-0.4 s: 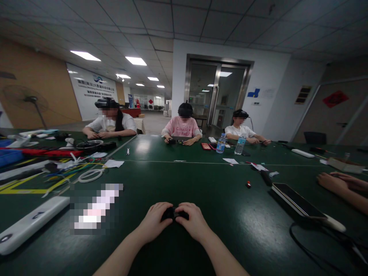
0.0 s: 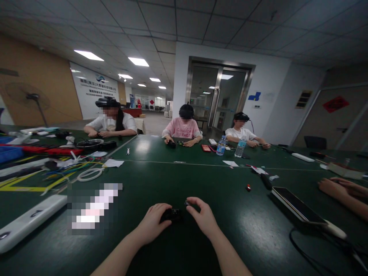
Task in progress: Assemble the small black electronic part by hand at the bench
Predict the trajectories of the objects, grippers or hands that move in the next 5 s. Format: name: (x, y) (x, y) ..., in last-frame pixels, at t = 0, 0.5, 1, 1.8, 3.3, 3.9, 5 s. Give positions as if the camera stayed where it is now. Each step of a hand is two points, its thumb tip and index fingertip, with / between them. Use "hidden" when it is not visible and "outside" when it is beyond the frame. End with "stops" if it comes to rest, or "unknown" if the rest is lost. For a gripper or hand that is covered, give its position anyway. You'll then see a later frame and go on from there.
tiny black and silver component: (187, 203) (202, 194) (200, 195) hidden (175, 214) stops
right hand: (188, 207)/(186, 199) (202, 196)/(201, 189) (200, 198)/(199, 191) (176, 221)/(174, 213) stops

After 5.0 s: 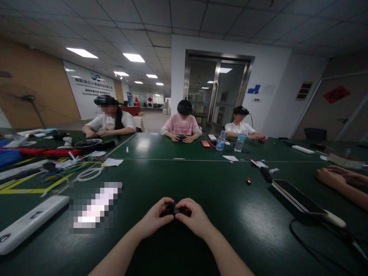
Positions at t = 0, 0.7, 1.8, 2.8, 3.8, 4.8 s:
tiny black and silver component: (176, 211) (176, 210) (192, 194) (190, 197) (175, 209) (175, 208)
right hand: (177, 216)/(175, 209) (177, 215)/(175, 209) (193, 198)/(192, 190) (191, 200)/(190, 193) (176, 215)/(175, 208) (179, 215)/(176, 205)

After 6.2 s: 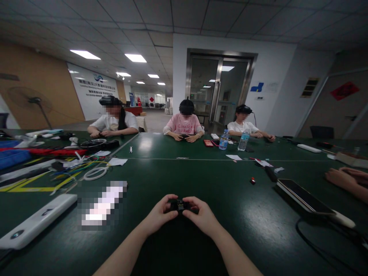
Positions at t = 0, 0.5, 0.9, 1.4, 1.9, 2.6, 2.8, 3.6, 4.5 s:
tiny black and silver component: (181, 206) (180, 210) (181, 210) (190, 199) (202, 191) (202, 191) (195, 196) (180, 209) (181, 207)
right hand: (184, 212)/(182, 201) (182, 215)/(180, 207) (182, 215)/(180, 207) (190, 202)/(188, 196) (201, 193)/(200, 187) (201, 195)/(200, 189) (195, 200)/(194, 193) (181, 215)/(179, 207) (183, 214)/(181, 202)

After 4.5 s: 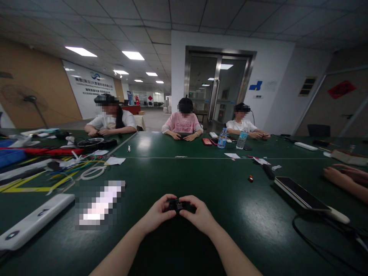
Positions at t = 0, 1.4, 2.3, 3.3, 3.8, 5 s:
tiny black and silver component: (179, 205) (179, 206) hidden hidden (181, 206) (194, 190)
right hand: (182, 212)/(179, 201) (182, 212)/(180, 198) (181, 216)/(177, 208) (181, 215)/(178, 206) (182, 211)/(179, 204) (194, 195)/(193, 186)

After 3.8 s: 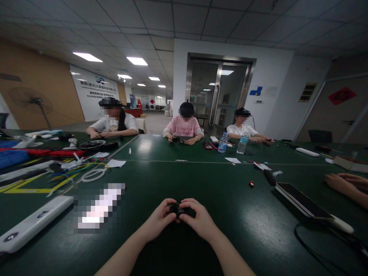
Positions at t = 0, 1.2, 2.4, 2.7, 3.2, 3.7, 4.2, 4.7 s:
tiny black and silver component: (180, 211) (193, 195) (181, 210) stops
right hand: (181, 216)/(179, 209) (194, 200)/(193, 191) (181, 215)/(180, 208) stops

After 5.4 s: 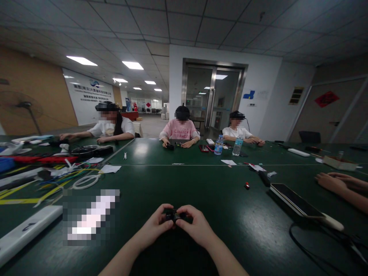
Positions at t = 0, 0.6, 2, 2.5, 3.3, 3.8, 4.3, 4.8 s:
tiny black and silver component: (177, 217) (184, 207) (183, 209) (176, 219) stops
right hand: (178, 222)/(176, 214) (184, 210)/(183, 204) (183, 211)/(182, 205) (177, 223)/(175, 216) (177, 222)/(174, 215) (175, 226)/(172, 217) (178, 223)/(176, 209) (178, 220)/(175, 213)

